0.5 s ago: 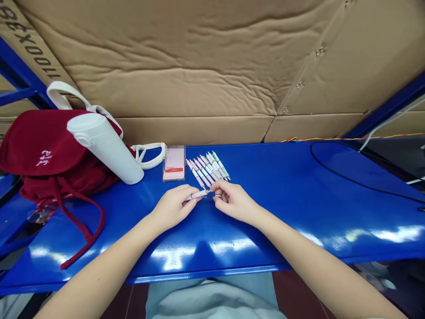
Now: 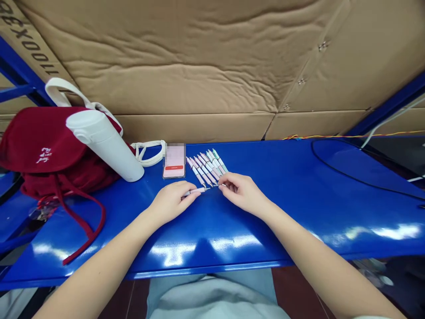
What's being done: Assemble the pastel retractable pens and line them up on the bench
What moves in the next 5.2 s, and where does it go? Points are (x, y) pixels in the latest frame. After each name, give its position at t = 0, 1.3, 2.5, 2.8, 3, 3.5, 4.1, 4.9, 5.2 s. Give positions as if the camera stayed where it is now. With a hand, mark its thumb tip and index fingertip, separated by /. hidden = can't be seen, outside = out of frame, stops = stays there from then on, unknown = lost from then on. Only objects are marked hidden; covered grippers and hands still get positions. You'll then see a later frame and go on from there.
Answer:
pastel pink retractable pen: (195, 191) (196, 194) (198, 196) (200, 195) (201, 194) stops
small pen tip cone: (220, 185) (219, 191) (215, 194) (212, 195) hidden hidden hidden hidden hidden
right hand: (221, 189)/(219, 189) (220, 194)/(217, 193) (216, 196)/(215, 196) (213, 197)/(212, 195) (212, 193)/(212, 196) (213, 194)/(213, 199) (214, 196)/(212, 197) (212, 196)/(216, 202) (213, 197)/(214, 200)

